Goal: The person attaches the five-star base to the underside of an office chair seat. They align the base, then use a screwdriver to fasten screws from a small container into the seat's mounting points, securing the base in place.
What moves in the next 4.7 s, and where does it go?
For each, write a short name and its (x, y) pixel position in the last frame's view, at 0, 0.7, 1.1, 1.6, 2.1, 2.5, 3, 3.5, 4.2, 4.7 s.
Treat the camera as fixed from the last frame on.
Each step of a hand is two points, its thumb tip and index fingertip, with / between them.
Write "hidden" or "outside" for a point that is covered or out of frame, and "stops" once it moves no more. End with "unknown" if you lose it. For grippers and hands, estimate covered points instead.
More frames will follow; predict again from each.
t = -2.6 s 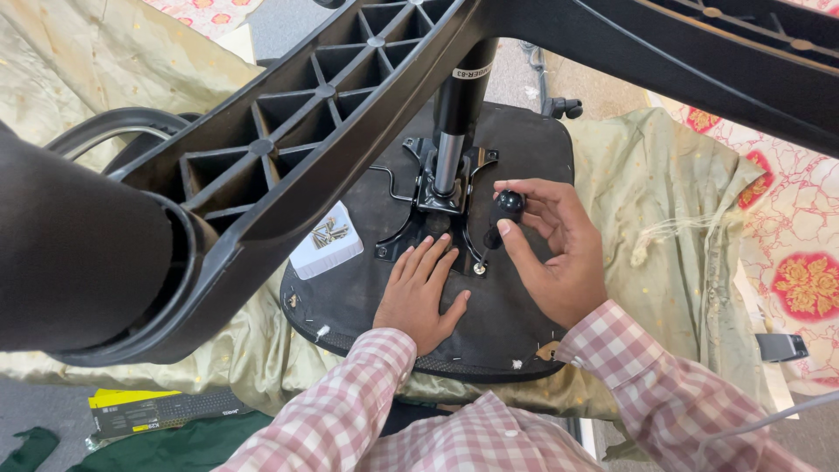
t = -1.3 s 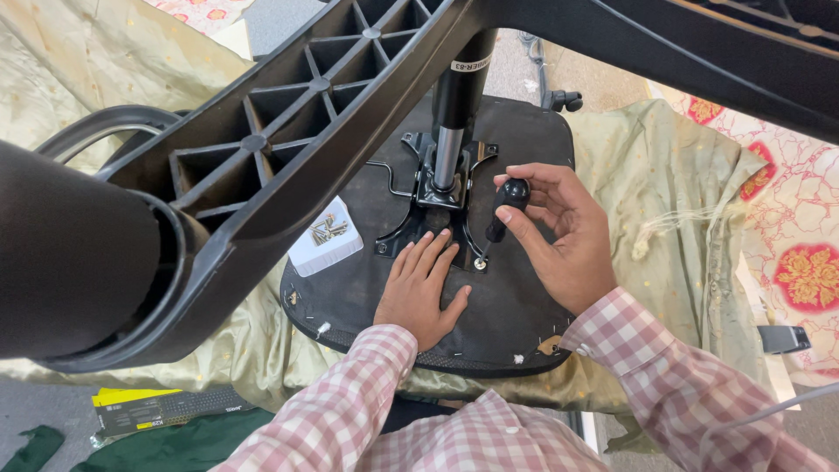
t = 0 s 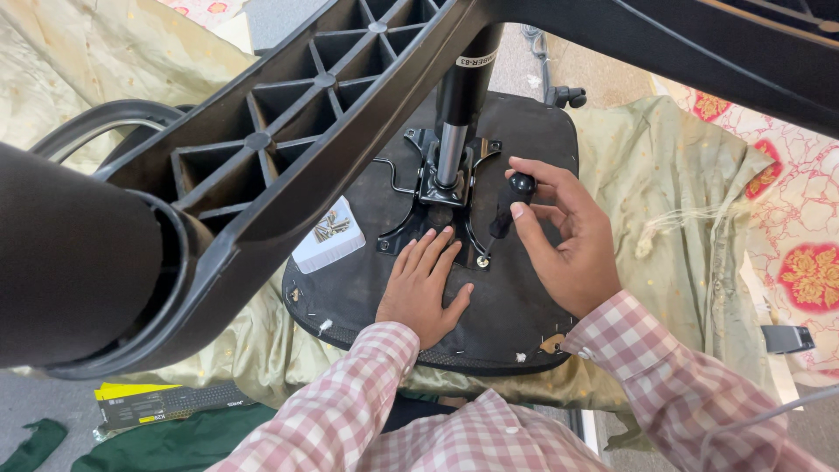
black-handled screwdriver: (506, 214) (512, 214) (518, 234) (522, 257) (522, 236) (565, 234) (607, 375) (609, 377) (621, 366) (654, 352)
left hand: (468, 287)/(456, 241) (469, 288)/(456, 241) (468, 288)/(455, 242) (468, 287)/(456, 241) (468, 290)/(456, 243) (467, 290)/(455, 241) (354, 320)/(349, 297) (321, 292)/(267, 291) (335, 291)/(283, 293) (349, 308)/(295, 314)
right hand: (516, 211)/(518, 163) (519, 211)/(529, 171) (527, 240)/(536, 201) (533, 278)/(540, 240) (521, 232)/(549, 202) (582, 181)/(604, 162) (561, 328)/(576, 326) (554, 325)/(574, 353) (577, 310)/(600, 336) (613, 308)/(616, 323)

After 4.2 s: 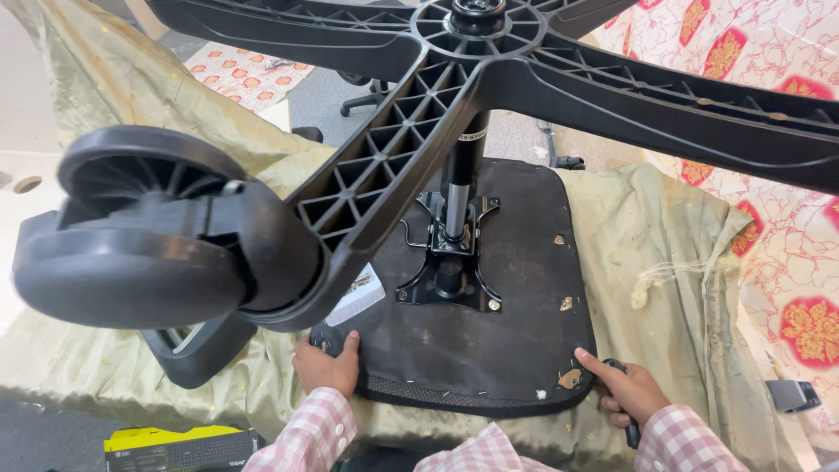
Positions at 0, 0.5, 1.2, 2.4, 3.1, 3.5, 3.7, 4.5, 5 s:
black-handled screwdriver: (627, 409) (662, 398) hidden (522, 338) (636, 246) (627, 247) (482, 305) (396, 282) (396, 275)
black five-star chair base: (478, 29) (478, 29) (453, 50) (424, 47) (484, 47) (476, 52) (386, 77) stops
black office chair seat: (452, 286) (456, 292) (479, 296) (477, 295) stops
small white screw container: (355, 295) (355, 295) (355, 295) (355, 295) (327, 295) (337, 291) (337, 279) (329, 248) (337, 252)
left hand: (353, 336)/(306, 337) (366, 351)/(316, 357) (369, 369)/(333, 359) (349, 368)/(333, 334) (356, 339)/(336, 307) (357, 334)/(339, 297) (355, 326)/(344, 275) (342, 294)/(348, 238) (339, 296)/(348, 241)
right hand: (580, 353)/(604, 379) (616, 353)/(622, 369) (452, 294)/(474, 259) (565, 233)/(580, 245) (667, 181)/(640, 188) (633, 208)/(616, 212) (515, 252)/(508, 259) (379, 281)/(389, 275) (374, 274)/(389, 283)

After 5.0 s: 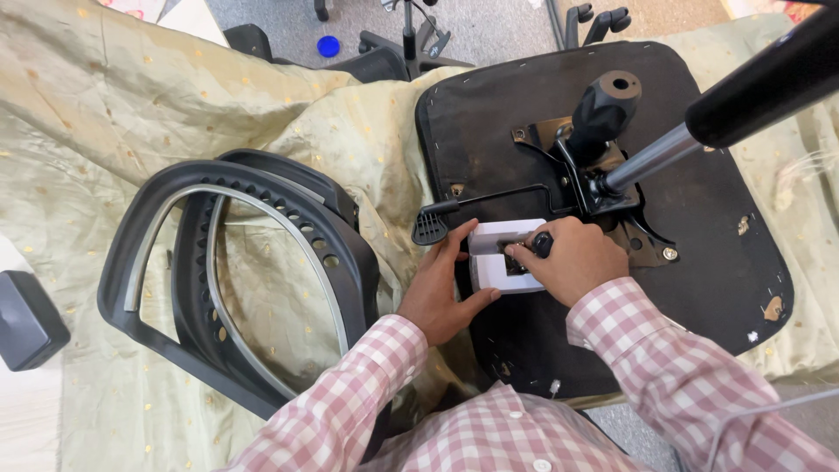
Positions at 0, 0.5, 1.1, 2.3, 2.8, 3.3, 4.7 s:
black-handled screwdriver: (541, 245) (622, 282) (641, 235) (711, 151) (670, 145) (638, 116) (549, 79)
small white screw container: (507, 256) (520, 256) stops
silver screw: hidden (564, 214) (576, 206) (527, 207) (521, 209) (536, 203) (517, 134)
left hand: (496, 297)/(473, 220) (524, 280)/(503, 214) (563, 209)/(572, 191) (517, 206)/(526, 203) (526, 215)/(525, 208) (541, 210)/(537, 201) (517, 140)/(516, 134)
right hand: (515, 252)/(527, 255) (584, 215)/(565, 216) (578, 224)/(579, 202) (735, 127)/(791, 86) (683, 122)/(740, 73) (642, 91)/(692, 17) (557, 58)/(557, 62)

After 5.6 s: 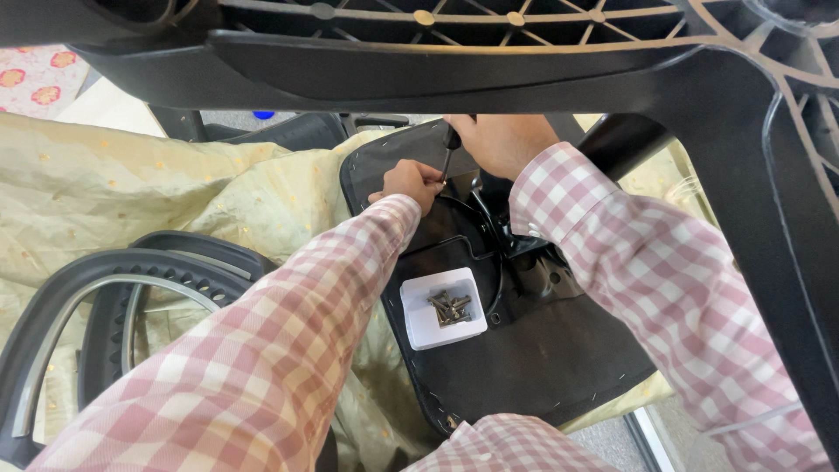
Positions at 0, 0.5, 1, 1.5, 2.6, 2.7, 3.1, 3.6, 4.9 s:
black-handled screwdriver: (452, 136) (455, 147) (452, 140) (436, 142) (442, 144) stops
right hand: (450, 114)/(458, 115) (458, 114)/(458, 133) (459, 112)/(456, 136) (446, 109)/(450, 125) (448, 120)/(443, 154) (445, 117)/(443, 147) (443, 117)/(443, 142) (440, 120)/(444, 137) (458, 133)/(457, 139)

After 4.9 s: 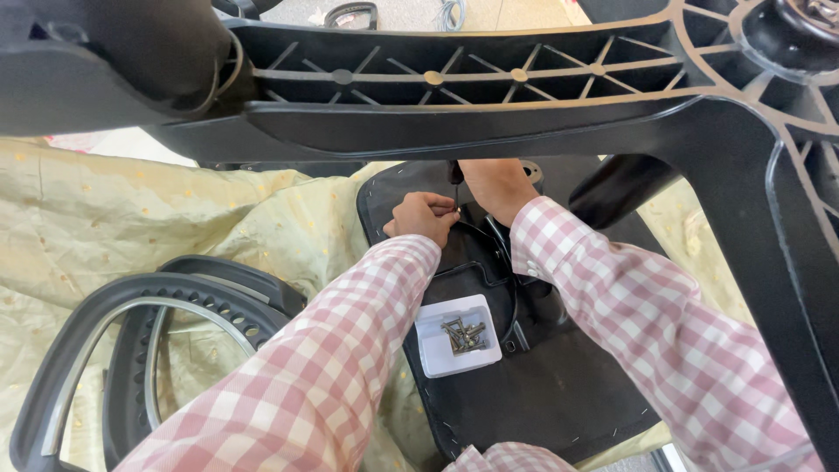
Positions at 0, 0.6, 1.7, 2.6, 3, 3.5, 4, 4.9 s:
black-handled screwdriver: (455, 172) (460, 174) (460, 173) (461, 171) (457, 171) (457, 173) (450, 167) (470, 162)
left hand: (457, 216)/(453, 209) (456, 216)/(456, 209) (456, 214)/(456, 209) (456, 216)/(457, 211) (455, 215)/(454, 210) (444, 253)/(444, 237) (438, 298)/(426, 277) (415, 279)/(398, 294)
right hand: (468, 159)/(467, 165) (463, 147)/(465, 172) (468, 148)/(462, 164) (465, 143)/(459, 151) (466, 142)/(460, 148) (454, 134)/(448, 137) (442, 126)/(429, 132) (476, 103)/(463, 122)

